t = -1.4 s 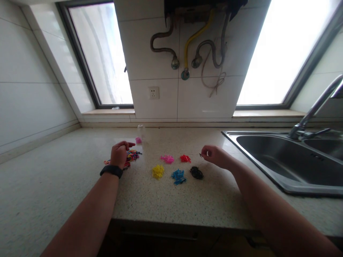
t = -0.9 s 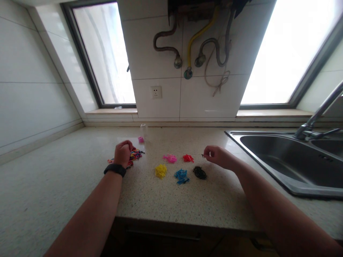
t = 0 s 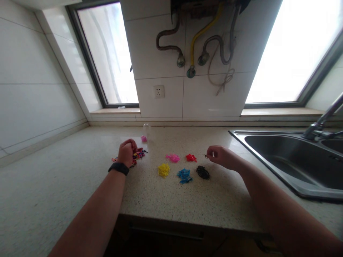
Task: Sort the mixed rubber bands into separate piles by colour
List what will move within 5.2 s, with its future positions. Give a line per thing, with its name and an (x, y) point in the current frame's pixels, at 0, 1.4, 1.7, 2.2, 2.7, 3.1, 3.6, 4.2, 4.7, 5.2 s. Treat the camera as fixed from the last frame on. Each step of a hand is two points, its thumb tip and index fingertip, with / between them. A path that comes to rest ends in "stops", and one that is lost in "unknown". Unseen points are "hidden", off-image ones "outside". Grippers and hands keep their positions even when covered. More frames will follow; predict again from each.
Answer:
black rubber band: (206, 156) (205, 157) (205, 158) (205, 158) (204, 161) (201, 165) (203, 163) hidden hidden hidden
right hand: (210, 158)/(210, 158) (208, 159)/(209, 160) (208, 159)/(208, 160) (208, 159)/(209, 161) (205, 162)/(207, 163) (204, 165)/(207, 166) (203, 160)/(207, 163) (214, 157)/(203, 154) (213, 157)/(203, 154) (213, 157)/(201, 151)

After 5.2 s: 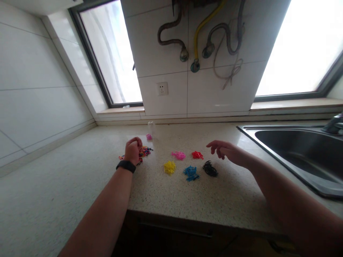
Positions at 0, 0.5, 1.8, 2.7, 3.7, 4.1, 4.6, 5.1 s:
left hand: (140, 146)/(139, 145) (140, 146)/(140, 145) (139, 144)/(141, 144) (142, 150)/(141, 149) (144, 149)/(142, 150) (144, 149)/(142, 150) (144, 139)/(144, 141) (150, 145)/(149, 142)
right hand: (221, 154)/(208, 148) (220, 154)/(208, 148) (219, 154)/(217, 156) (218, 154)/(213, 156) stops

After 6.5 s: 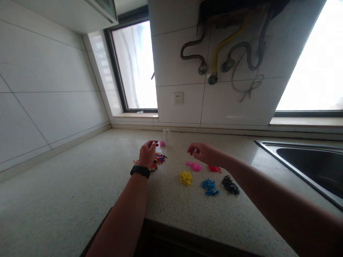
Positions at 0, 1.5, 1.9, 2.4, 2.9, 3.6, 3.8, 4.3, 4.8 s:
black rubber band: (158, 144) (203, 154) (201, 160) (205, 158) (230, 178) hidden hidden hidden hidden
left hand: (155, 143)/(158, 142) (158, 146)/(161, 146) (158, 147)/(161, 147) (159, 148)/(161, 148) (160, 149)/(162, 149) (160, 149)/(163, 149) (159, 148)/(162, 148) (161, 152)/(161, 155) (164, 158)/(159, 162)
right hand: (194, 155)/(188, 154) (205, 156)/(204, 158) (204, 162)/(203, 164) (209, 158)/(206, 162) (233, 178)/(234, 181) (225, 169)/(229, 175) (224, 161)/(227, 168) stops

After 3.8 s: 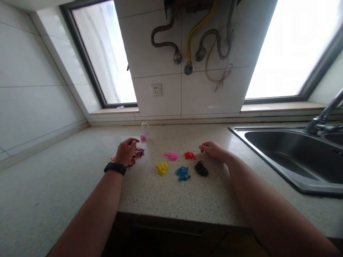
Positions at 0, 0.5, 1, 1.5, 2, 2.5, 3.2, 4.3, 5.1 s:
black rubber band: hidden hidden hidden hidden hidden hidden (142, 155) (178, 163) (201, 164)
left hand: (135, 142)/(139, 142) (138, 145)/(139, 148) (142, 152)/(138, 156) (142, 154)/(138, 157) (142, 155)/(139, 157) (141, 155)/(139, 157) (142, 155)/(142, 155) (176, 163)/(175, 163) (201, 166)/(199, 165)

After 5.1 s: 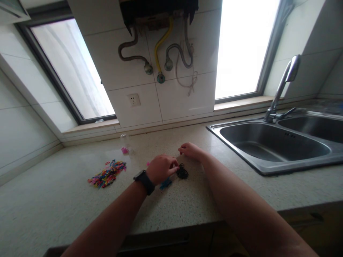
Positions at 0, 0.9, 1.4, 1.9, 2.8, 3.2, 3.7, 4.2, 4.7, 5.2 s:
left hand: (180, 169)/(178, 169) (124, 159)/(128, 163) (117, 156)/(123, 161) (115, 155)/(122, 161) (113, 154)/(120, 161) (112, 154)/(119, 160) (107, 153)/(116, 160) (104, 152)/(114, 159) stops
right hand: (180, 151)/(181, 155) (180, 150)/(181, 155) (180, 151)/(182, 155) (179, 151)/(182, 155) (179, 151)/(182, 156) (179, 151)/(182, 156) (179, 152)/(182, 156) (178, 152)/(181, 156) (146, 156)/(148, 158) (125, 170)/(130, 166)

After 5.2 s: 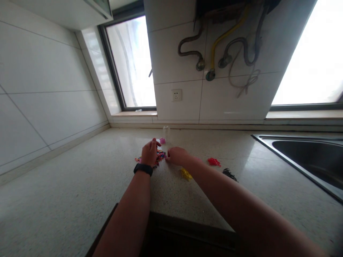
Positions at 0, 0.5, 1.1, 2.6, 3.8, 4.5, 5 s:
pink rubber band: (166, 158) (169, 159) (205, 147) (207, 152) (196, 157) hidden hidden
left hand: (155, 138)/(160, 147) (155, 139)/(161, 147) (159, 141)/(163, 149) (162, 142)/(164, 151) (164, 143)/(166, 152) (162, 142)/(164, 151) (160, 142)/(163, 150)
right hand: (167, 160)/(170, 157) (172, 159)/(172, 159) (207, 149)/(207, 151) (209, 154)/(208, 156) (198, 157)/(198, 157) (218, 150)/(218, 153) (220, 153)/(219, 156)

